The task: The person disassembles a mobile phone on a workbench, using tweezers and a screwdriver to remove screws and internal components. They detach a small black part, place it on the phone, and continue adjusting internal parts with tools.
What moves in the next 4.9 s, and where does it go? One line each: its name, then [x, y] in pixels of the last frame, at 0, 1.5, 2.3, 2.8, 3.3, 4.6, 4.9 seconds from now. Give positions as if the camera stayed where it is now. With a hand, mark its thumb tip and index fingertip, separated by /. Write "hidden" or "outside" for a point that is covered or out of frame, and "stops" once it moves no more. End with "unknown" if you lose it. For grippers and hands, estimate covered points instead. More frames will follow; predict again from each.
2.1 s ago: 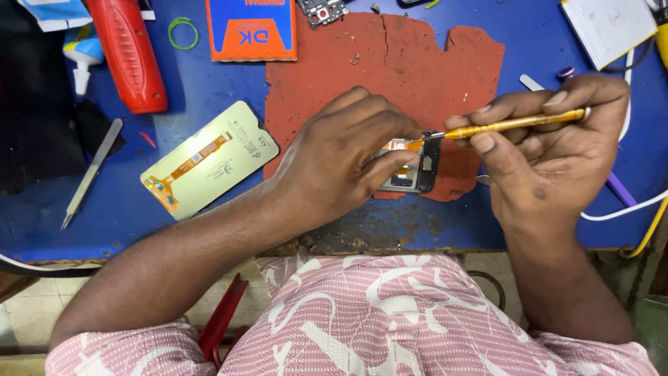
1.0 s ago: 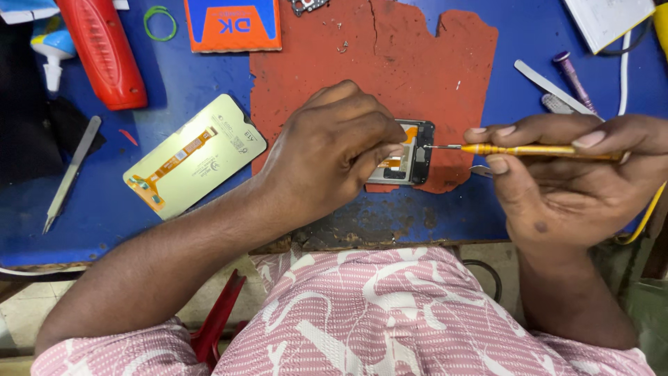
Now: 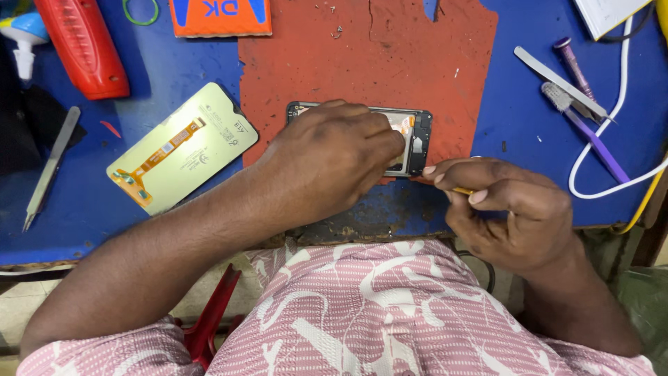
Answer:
gold precision screwdriver: [461, 190] [442, 181] [431, 184] [525, 159] [506, 170] [502, 182] [493, 179]
left hand: [388, 163]/[388, 152] [383, 161]/[392, 148] [393, 154]/[399, 144] [399, 158]/[399, 151] [400, 152]/[400, 146] [402, 154]/[405, 142] [401, 150]/[405, 140]
right hand: [445, 192]/[483, 195] [422, 191]/[448, 178] [424, 197]/[437, 181] [483, 157]/[538, 142] [478, 169]/[543, 156] [473, 179]/[533, 173] [462, 180]/[517, 169]

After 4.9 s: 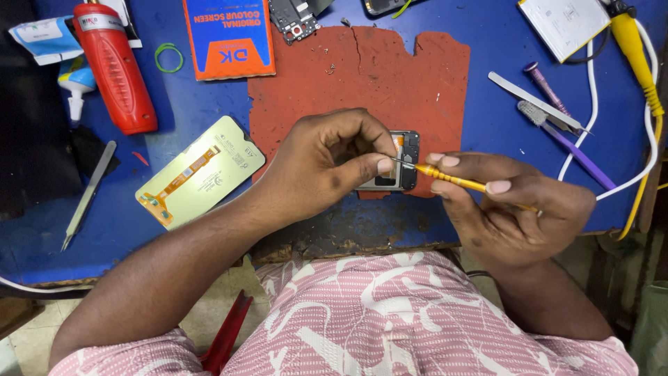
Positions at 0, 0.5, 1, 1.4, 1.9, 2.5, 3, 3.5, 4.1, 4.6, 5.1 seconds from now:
gold precision screwdriver: [470, 184] [466, 183] [447, 196] [432, 189] [429, 185] hidden hidden [436, 185] [498, 146] [406, 186] [441, 169]
opened phone chassis: [357, 160] [354, 158] [348, 154] [348, 155] [347, 151] [347, 151] [349, 152] [349, 154] [349, 162] [352, 159] [377, 149]
left hand: [387, 162]/[391, 153] [380, 149]/[388, 140] [377, 193]/[380, 187] [373, 193]/[382, 188] [379, 199]/[398, 188] [375, 196]/[395, 189] [369, 192]/[394, 189] [365, 194]/[395, 188] [304, 77]/[303, 73] unknown
right hand: [443, 186]/[489, 174] [450, 182]/[483, 174] [439, 197]/[463, 204] [418, 201]/[450, 180] [417, 193]/[440, 178] [423, 207]/[442, 199] [418, 204]/[436, 198] [422, 192]/[442, 183] [457, 147]/[484, 107] [384, 198]/[377, 141] [411, 186]/[412, 123]

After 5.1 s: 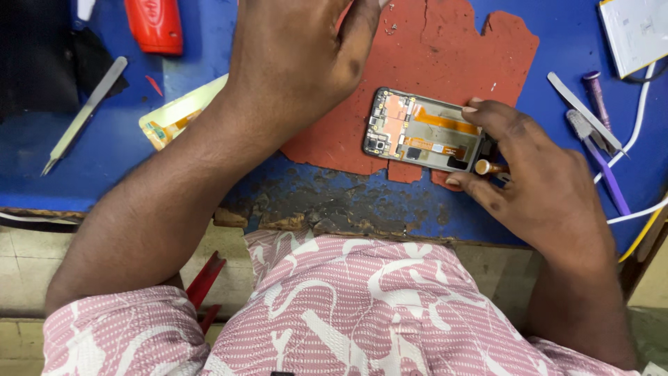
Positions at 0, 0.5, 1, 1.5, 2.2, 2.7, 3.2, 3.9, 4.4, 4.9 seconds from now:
gold precision screwdriver: [491, 168] [454, 203] [443, 207] [457, 221] [433, 219] [423, 214] [416, 213] [455, 228] [437, 162] [418, 149]
orange display flex cable: [434, 147] [428, 144] [421, 148] [427, 154] [417, 152] [421, 153] [422, 153] [426, 153] hidden hidden
right hand: [450, 180]/[473, 113] [433, 176]/[432, 147] [436, 188]/[431, 152] [447, 189]/[444, 160] [435, 203]/[423, 155] [433, 202]/[413, 153] [426, 200]/[411, 158] [439, 194]/[429, 167] [419, 157]/[422, 140] [406, 158]/[415, 132]

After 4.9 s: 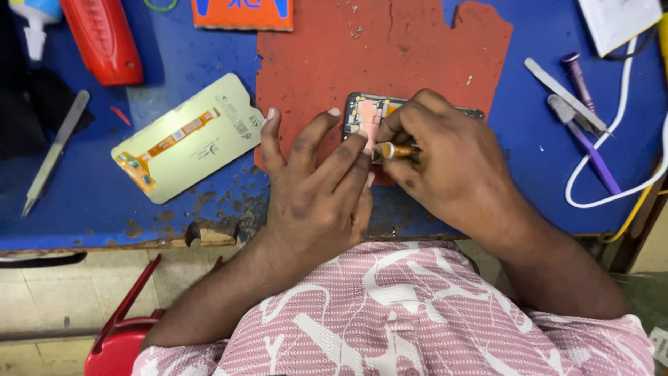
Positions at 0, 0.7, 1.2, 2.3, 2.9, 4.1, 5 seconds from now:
gold precision screwdriver: [397, 150] [407, 148] [402, 144] [392, 163] [417, 147] [538, 175] [503, 197]
orange display flex cable: hidden hidden hidden hidden hidden [463, 164] [428, 156]
small blue film tab: hidden hidden hidden hidden hidden [476, 167] [443, 163]
left hand: [361, 182]/[363, 153] [361, 183]/[363, 154] [361, 182]/[365, 156] [359, 181]/[365, 159] [352, 175]/[356, 159] [349, 174]/[363, 146] [380, 149]/[382, 135]
right hand: [386, 160]/[391, 134] [397, 159]/[388, 132] [388, 157]/[390, 132] [413, 168]/[391, 146] [430, 170]/[406, 135] [501, 172]/[503, 171] [450, 175]/[460, 164]

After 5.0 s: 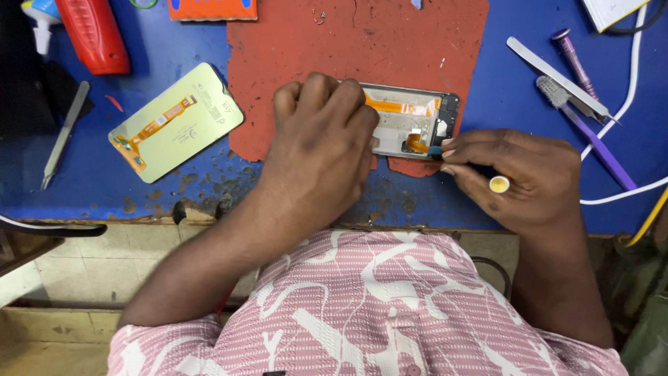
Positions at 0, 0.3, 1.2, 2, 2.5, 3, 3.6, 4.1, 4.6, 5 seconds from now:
gold precision screwdriver: [499, 185] [485, 193] [477, 202] [475, 203] [474, 203] [470, 205] [471, 199] [473, 196] [487, 190] [519, 152]
opened phone chassis: [386, 122] [385, 122] [377, 131] [379, 132] [379, 131] [375, 134] [377, 131] [380, 130] [383, 118] [383, 118]
orange display flex cable: [420, 144] [413, 150] [408, 158] [406, 158] [407, 158] [405, 161] [406, 157] [408, 156] [416, 149] [428, 137]
small blue film tab: [435, 150] [429, 156] [422, 165] [421, 166] [420, 166] [418, 168] [420, 163] [421, 161] [429, 156] [437, 141]
small grey tape piece: hidden hidden hidden hidden hidden hidden hidden hidden [239, 128] [235, 108]
left hand: [368, 138]/[368, 123] [367, 153]/[371, 131] [348, 148]/[359, 128] [349, 148]/[368, 124] [355, 153]/[371, 125] [358, 136]/[369, 123] [364, 135]/[367, 123] [358, 130]/[368, 121] [272, 91]/[269, 94] [195, 81]/[203, 61]
right hand: [444, 163]/[453, 151] [439, 172]/[446, 160] [434, 183]/[440, 171] [430, 185]/[437, 174] [429, 187]/[438, 174] [426, 186]/[434, 176] [431, 178]/[434, 170] [432, 177]/[436, 167] [440, 172]/[445, 162] [456, 147]/[462, 136]

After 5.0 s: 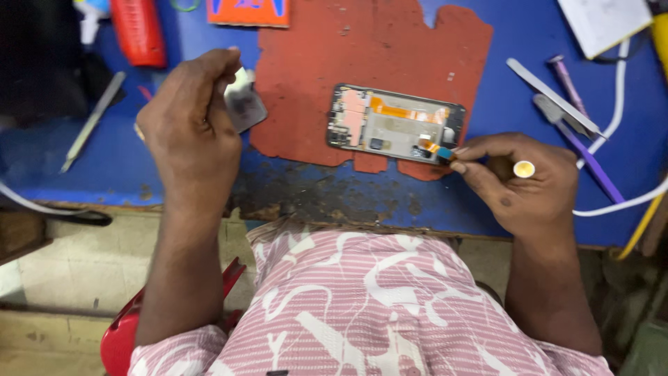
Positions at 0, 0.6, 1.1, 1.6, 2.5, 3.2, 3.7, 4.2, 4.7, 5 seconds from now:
gold precision screwdriver: [523, 169] [521, 165] [502, 171] [492, 177] [455, 183] [415, 192] [418, 199] [473, 181] [523, 132] [520, 142]
orange display flex cable: [436, 149] [422, 153] [428, 155] [423, 158] [400, 137] stops
small blue film tab: [445, 154] [426, 155] hidden hidden hidden [383, 145] [384, 148] [436, 135] [481, 87] [507, 59]
small grey tape piece: [252, 107] [249, 76] stops
left hand: [217, 78]/[229, 60] [407, 173]/[407, 153] [420, 171]/[419, 159] [410, 164]/[411, 162] [289, 121]/[302, 105] [352, 177]/[372, 145] [343, 182]/[369, 149] [363, 159]/[369, 135] [355, 146]/[367, 128] [356, 148]/[363, 139]
right hand: [462, 160]/[469, 150] [448, 163]/[455, 148] [438, 163]/[446, 151] [435, 170]/[440, 159] [433, 156]/[423, 140] [405, 169]/[393, 145] [402, 173]/[394, 149] [448, 144]/[450, 137] [503, 137]/[525, 117] [501, 140]/[526, 124]

